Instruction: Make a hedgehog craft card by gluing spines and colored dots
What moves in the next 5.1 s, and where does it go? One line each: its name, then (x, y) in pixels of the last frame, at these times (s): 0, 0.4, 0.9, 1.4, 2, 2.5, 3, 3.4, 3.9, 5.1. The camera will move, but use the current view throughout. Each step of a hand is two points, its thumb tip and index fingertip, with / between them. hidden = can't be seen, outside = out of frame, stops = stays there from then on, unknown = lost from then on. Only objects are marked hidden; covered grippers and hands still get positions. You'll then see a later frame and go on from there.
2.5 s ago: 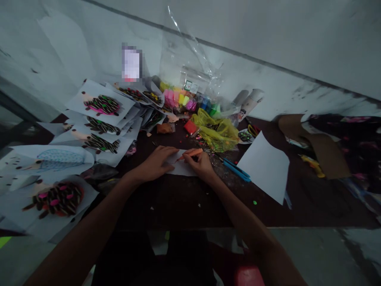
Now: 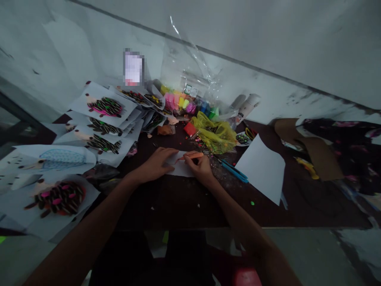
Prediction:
orange marker pen: (195, 156) (195, 155) (196, 156) (196, 156) (198, 156) (202, 157) (197, 158) (194, 158) (202, 156) (206, 158)
right hand: (184, 155)/(183, 162) (185, 154)/(183, 159) (187, 154)/(184, 159) (187, 155)/(184, 157) (190, 155)/(187, 157) (194, 157)/(191, 159) (188, 157)/(185, 158) (186, 157)/(183, 158) (194, 156)/(190, 158) (199, 158)/(197, 162)

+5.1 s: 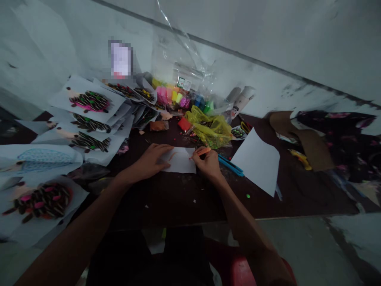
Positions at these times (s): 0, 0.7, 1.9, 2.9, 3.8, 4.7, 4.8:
orange marker pen: (201, 153) (202, 153) (202, 154) (176, 160) (178, 161) (186, 161) (187, 160)
left hand: (168, 164)/(174, 149) (169, 163)/(174, 149) (169, 165)/(174, 149) (156, 164)/(170, 146) stops
right hand: (194, 153)/(192, 157) (195, 157)/(194, 160) (195, 157)/(195, 161) (166, 161)/(162, 160) (168, 162)/(164, 164) (176, 162)/(173, 165) (177, 162)/(174, 165)

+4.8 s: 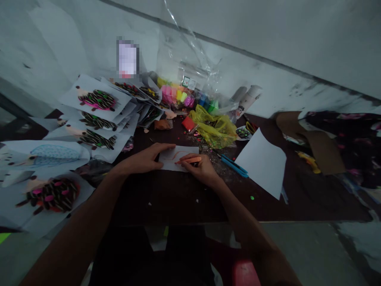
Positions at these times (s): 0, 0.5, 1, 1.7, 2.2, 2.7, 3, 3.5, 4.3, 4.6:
orange marker pen: (190, 160) (195, 158) (200, 156) (204, 153) (190, 156) (188, 156) (192, 157) (199, 155) (205, 152) (206, 151)
right hand: (181, 161)/(177, 164) (187, 160)/(183, 164) (192, 159)/(189, 163) (199, 156)/(199, 162) (179, 156)/(178, 164) (178, 158)/(175, 164) (182, 157)/(179, 165) (191, 157)/(186, 163) (199, 154)/(201, 160) (199, 152)/(199, 158)

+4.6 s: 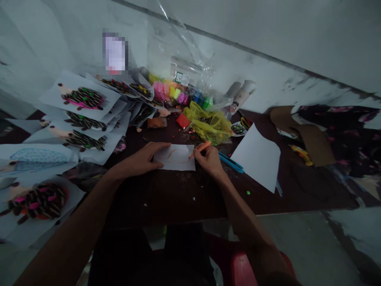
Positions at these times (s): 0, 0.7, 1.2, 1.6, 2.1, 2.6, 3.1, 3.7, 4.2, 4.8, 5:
orange marker pen: (201, 149) (200, 147) (200, 149) (201, 150) (201, 150) (202, 149) (201, 149) (201, 149) (200, 149) (185, 157) (182, 158)
right hand: (194, 150)/(195, 155) (192, 147)/(190, 152) (194, 150)/(193, 156) (195, 153)/(195, 159) (195, 153)/(197, 159) (195, 152)/(198, 158) (194, 153)/(196, 158) (194, 152)/(196, 158) (192, 151)/(197, 158) (172, 158)/(170, 163) (171, 159)/(168, 163)

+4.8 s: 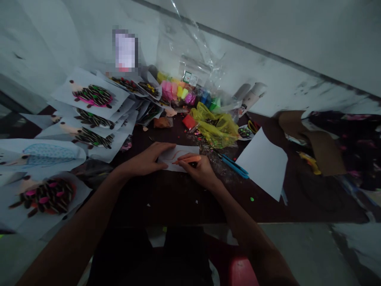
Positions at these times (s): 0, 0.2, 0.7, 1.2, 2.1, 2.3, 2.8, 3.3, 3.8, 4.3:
orange marker pen: (190, 160) (187, 160) (191, 158) (197, 157) (203, 154) (206, 153) (192, 161) stops
right hand: (177, 160)/(175, 165) (175, 161)/(173, 164) (181, 160)/(177, 165) (187, 159)/(184, 165) (196, 157)/(194, 163) (195, 154)/(192, 161) (181, 161)/(181, 168) stops

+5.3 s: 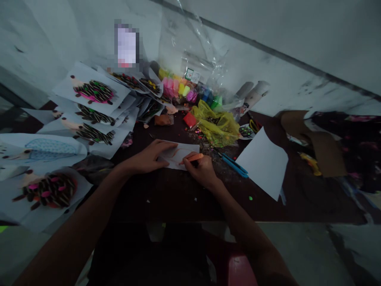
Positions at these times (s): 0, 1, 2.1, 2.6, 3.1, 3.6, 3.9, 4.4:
orange marker pen: (193, 158) (202, 155) (200, 158) (199, 159) (200, 157) stops
right hand: (183, 158)/(181, 165) (193, 155)/(191, 162) (190, 158)/(189, 167) (190, 160)/(189, 168) (192, 158)/(190, 166) stops

